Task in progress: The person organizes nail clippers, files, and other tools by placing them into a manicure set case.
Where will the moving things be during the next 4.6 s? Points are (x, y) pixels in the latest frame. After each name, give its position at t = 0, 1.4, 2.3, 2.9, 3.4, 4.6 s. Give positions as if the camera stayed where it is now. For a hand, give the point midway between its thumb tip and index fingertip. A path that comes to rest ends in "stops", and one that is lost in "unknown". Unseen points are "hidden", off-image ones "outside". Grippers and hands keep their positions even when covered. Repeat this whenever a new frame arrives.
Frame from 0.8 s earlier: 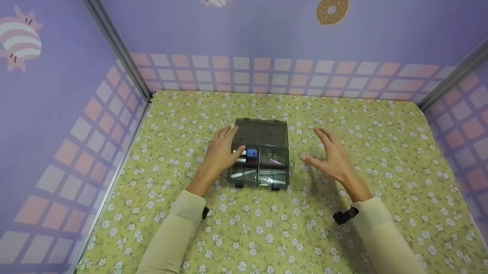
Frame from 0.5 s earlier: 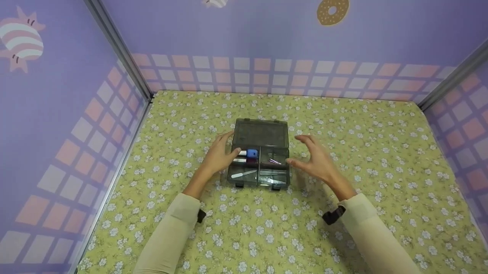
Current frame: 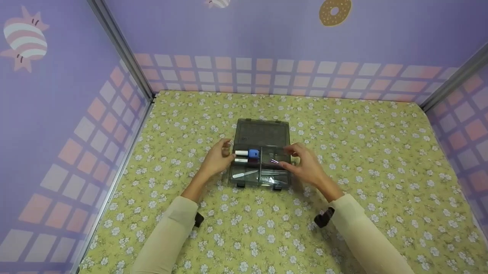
gray translucent compartment case: (261, 154) (261, 154) (261, 154) (261, 154) (271, 153) (330, 146)
blue nail polish bottle: (249, 153) (249, 153) (249, 153) (249, 153) (259, 150) (316, 136)
dark red nail polish bottle: (249, 161) (249, 161) (249, 161) (249, 161) (257, 158) (308, 140)
white-handled nail file: (244, 174) (244, 174) (244, 174) (244, 174) (251, 171) (291, 146)
large metal nail clipper: (274, 162) (274, 162) (274, 162) (274, 162) (286, 161) (314, 162)
left hand: (231, 144) (230, 145) (232, 146) (232, 151) (241, 146) (288, 137)
right hand: (278, 153) (278, 153) (279, 154) (286, 154) (296, 153) (327, 156)

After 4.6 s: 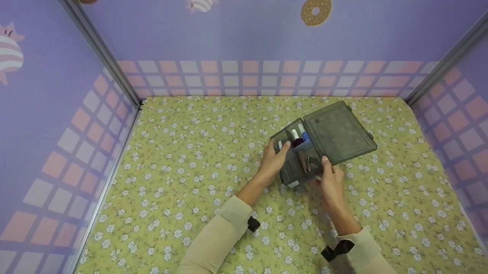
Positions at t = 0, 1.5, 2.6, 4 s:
gray translucent compartment case: (319, 144) (261, 142) (347, 148) hidden
blue nail polish bottle: (304, 135) hidden (255, 151) hidden
white-handled nail file: (281, 146) hidden (266, 148) (266, 148)
large metal nail clipper: (304, 161) (263, 181) stops
small silver nail clipper: (309, 163) (274, 179) stops
left hand: (277, 137) (263, 134) (254, 150) unknown
right hand: (316, 154) (285, 149) (368, 140) unknown

